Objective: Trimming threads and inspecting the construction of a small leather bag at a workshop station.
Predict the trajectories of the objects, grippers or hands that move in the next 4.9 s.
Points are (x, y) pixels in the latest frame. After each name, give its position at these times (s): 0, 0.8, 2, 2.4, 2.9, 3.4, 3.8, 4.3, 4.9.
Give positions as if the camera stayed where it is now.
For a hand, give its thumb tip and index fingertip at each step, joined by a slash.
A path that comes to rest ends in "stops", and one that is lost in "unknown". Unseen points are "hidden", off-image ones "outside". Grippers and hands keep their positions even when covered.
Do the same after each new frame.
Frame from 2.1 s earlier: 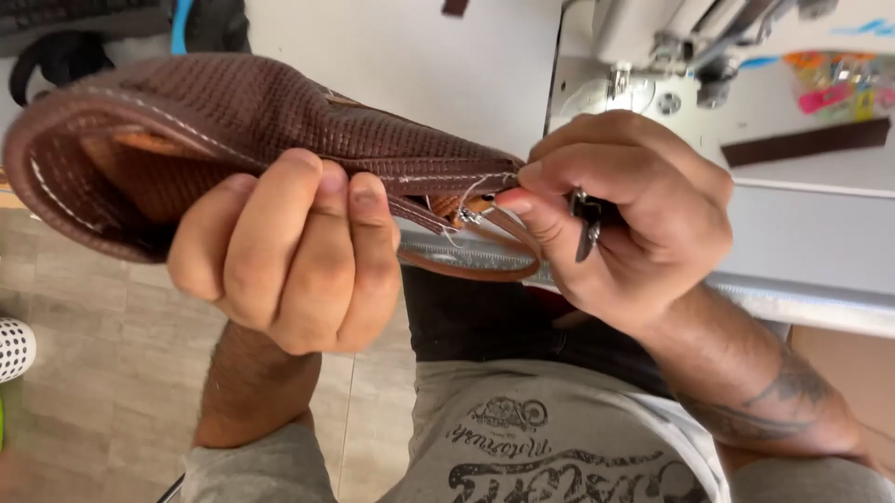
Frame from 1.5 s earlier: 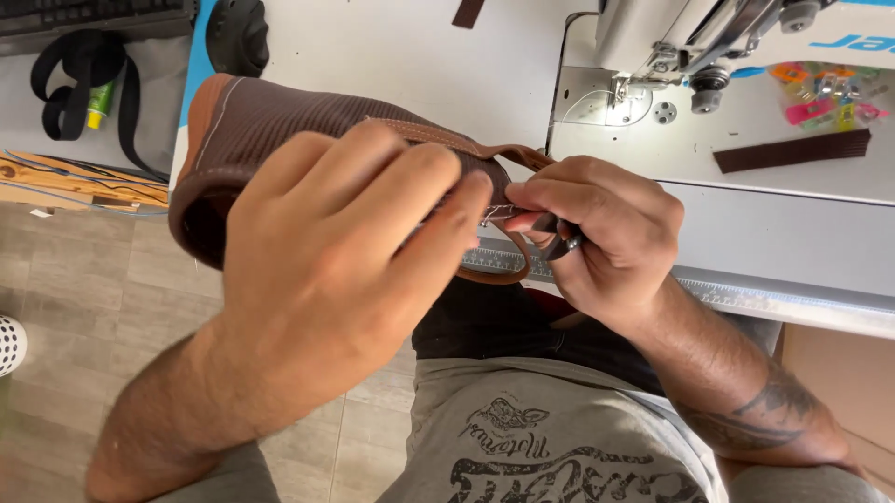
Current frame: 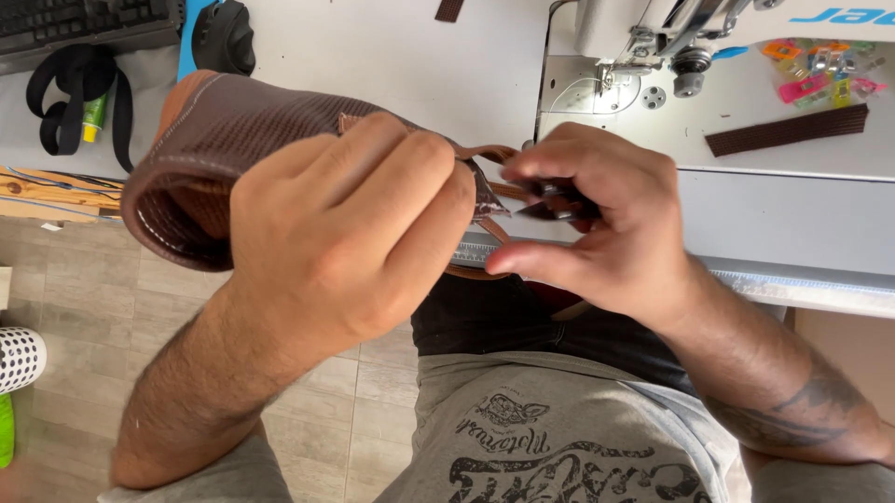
brown leather handbag: (266, 147) (355, 94) (407, 102) (357, 122) (370, 136) (419, 159) (419, 160) (422, 170) (422, 170)
metal thread snips: (557, 204) (550, 107) (454, 142) (470, 199) (496, 229) (539, 275) (523, 274) (579, 262) (530, 300)
left hand: (398, 138)/(430, 198) (416, 200)/(425, 214) (288, 147)/(325, 162) (361, 183)/(389, 202) (389, 207)/(416, 231) (460, 232)/(472, 259) (450, 229)/(464, 261) (480, 374)/(476, 379) (455, 306)/(464, 310)
right hand: (495, 283)/(512, 175) (494, 99)/(503, 111) (418, 173)/(434, 130) (434, 222)/(473, 199) (449, 241)/(478, 225) (503, 280)/(523, 265) (488, 275)/(513, 278) (539, 264)/(547, 253) (514, 304)/(527, 291)

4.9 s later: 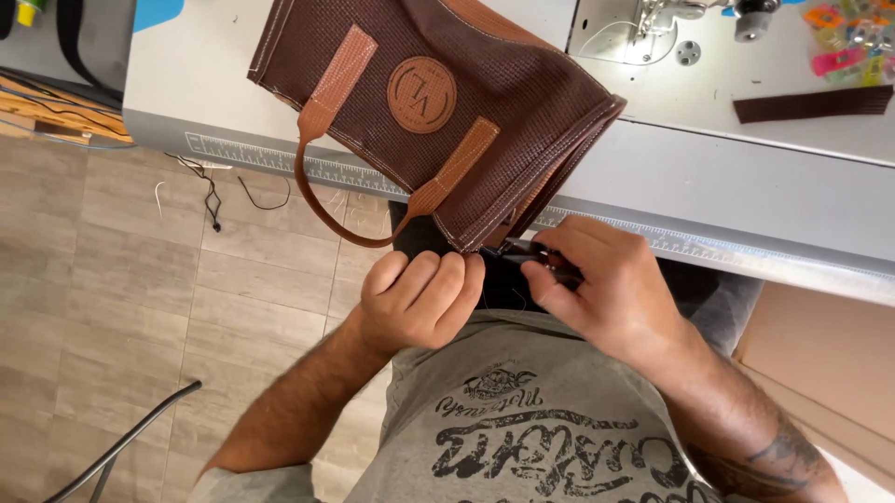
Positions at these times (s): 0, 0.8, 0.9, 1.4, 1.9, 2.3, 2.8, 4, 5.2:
brown leather handbag: (441, 105) (441, 105) (441, 105) (434, 100) (405, 100) (401, 90) (356, 96) (366, 44) (402, 106)
metal thread snips: (538, 258) (504, 263) (514, 266) (670, 139) (694, 150) stops
left hand: (465, 256)/(472, 263) (457, 250)/(478, 273) (481, 285)/(487, 299) (486, 179)/(504, 169) (478, 171)/(489, 159) (459, 155)/(470, 144) (424, 176)/(443, 177) outside (313, 34)/(215, 45)
right hand: (529, 259)/(541, 247) (496, 260)/(510, 269) (511, 272)/(524, 273) (644, 178)/(665, 143) (547, 194)/(551, 144) (564, 152)/(584, 107) (516, 106)/(535, 93) outside (570, 57)/(599, 48)

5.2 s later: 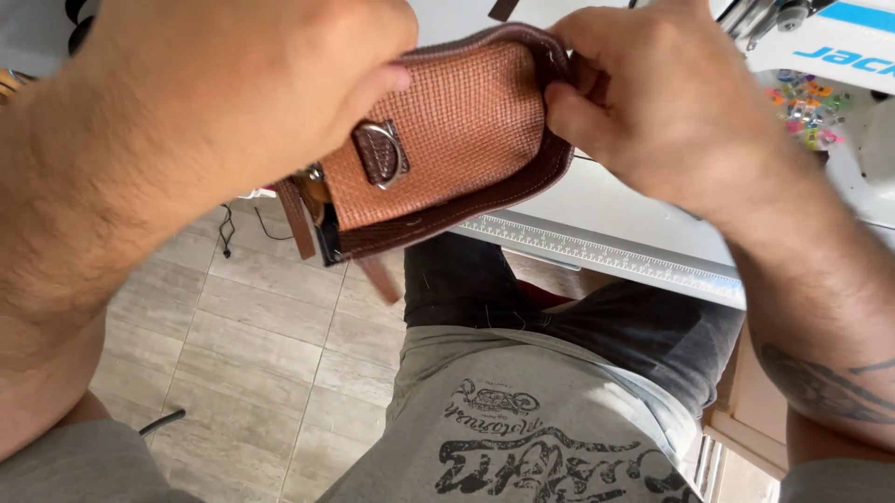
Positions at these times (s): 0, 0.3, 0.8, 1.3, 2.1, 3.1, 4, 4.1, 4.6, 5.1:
brown leather handbag: (434, 133) (455, 165) (417, 106) (413, 120) (435, 125) (411, 131) (448, 123) (453, 122) (454, 122) (463, 124)
left hand: (385, 67)/(320, 68) (347, 79)/(350, 127) (310, 186)/(290, 185) (393, 192)/(394, 222) (406, 206)/(408, 195) (437, 212)/(414, 240) (431, 206)/(418, 225) (428, 206)/(420, 224) (430, 204)/(417, 220) (434, 205)/(421, 226)
right hand: (566, 97)/(587, 92) (556, 112)/(568, 98) (522, 135)/(527, 113) (474, 192)/(507, 150) (500, 181)/(517, 197) (483, 193)/(497, 191) (444, 255)/(441, 243) (456, 241)/(452, 233) (444, 257)/(446, 251) (469, 261)/(480, 205)

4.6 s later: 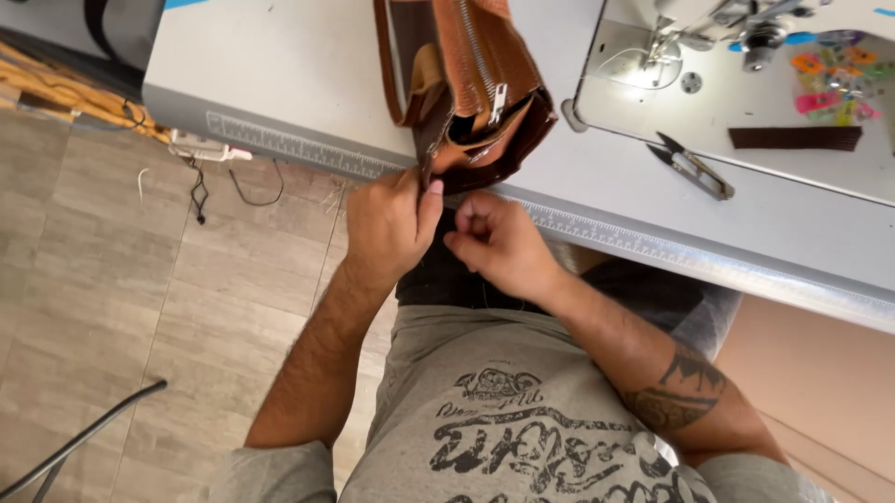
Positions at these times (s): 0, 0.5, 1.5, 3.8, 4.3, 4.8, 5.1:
brown leather handbag: (468, 87) (478, 89) (471, 76) (470, 13) outside (380, 6) (397, 9)
left hand: (438, 181)/(422, 197) (442, 182)/(426, 205) (438, 162)/(392, 111) outside outside outside outside
right hand: (451, 239)/(453, 233) (478, 244)/(492, 183) (512, 136)/(551, 141) outside outside (502, 31)/outside (508, 27)/outside

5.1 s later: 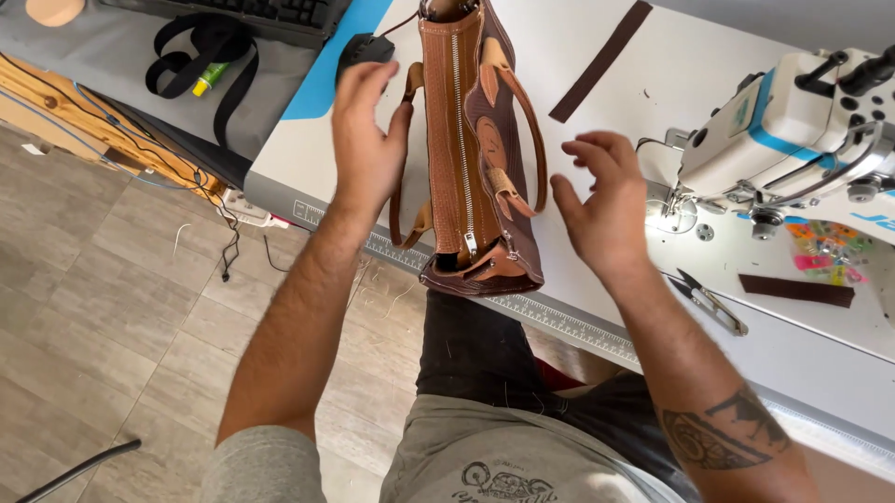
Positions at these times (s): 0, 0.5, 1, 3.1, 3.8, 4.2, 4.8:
brown leather handbag: (473, 154) (516, 152) (524, 152) (532, 164) (513, 168) (447, 152) (425, 162)
left hand: (406, 106)/(400, 66) (466, 96)/(461, 53) (460, 90)/(465, 80) (525, 39)/(519, 29) (545, 288)/(464, 254) (406, 246)/(332, 187) (378, 224)/(348, 209)
right hand: (558, 178)/(565, 143) (543, 143)/(540, 148) (569, 140)/(563, 152) (589, 210)/(579, 196) (548, 253)/(547, 235) (530, 266)/(530, 249) (540, 225)/(538, 206)

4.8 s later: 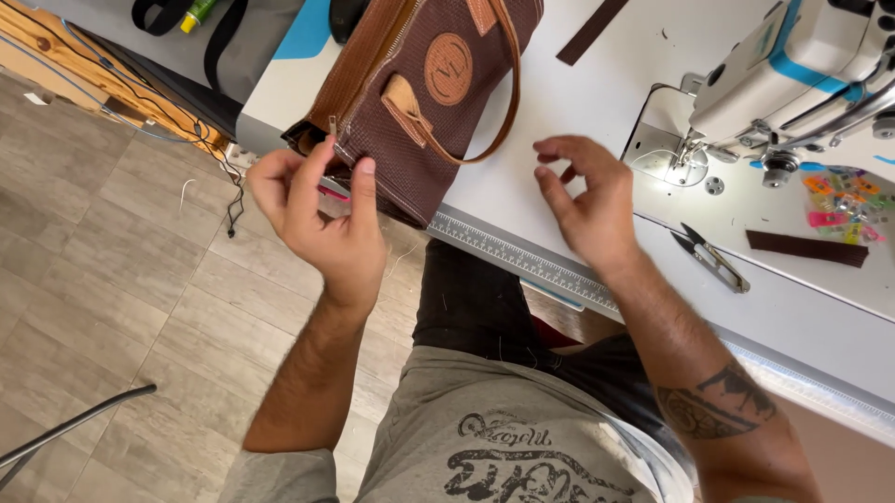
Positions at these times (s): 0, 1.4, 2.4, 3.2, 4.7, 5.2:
brown leather handbag: (417, 91) (412, 111) (436, 104) (423, 72) (427, 97) (426, 97)
left hand: (365, 156)/(331, 137) (339, 194)/(324, 184) (295, 139)/(301, 118) (295, 117)/(291, 140) (409, 136)/(415, 133) (416, 136)/(435, 123)
right hand: (540, 168)/(538, 147) (527, 120)/(522, 114) (549, 83)/(541, 66) (547, 104)/(549, 106) (458, 141)/(453, 120) unknown

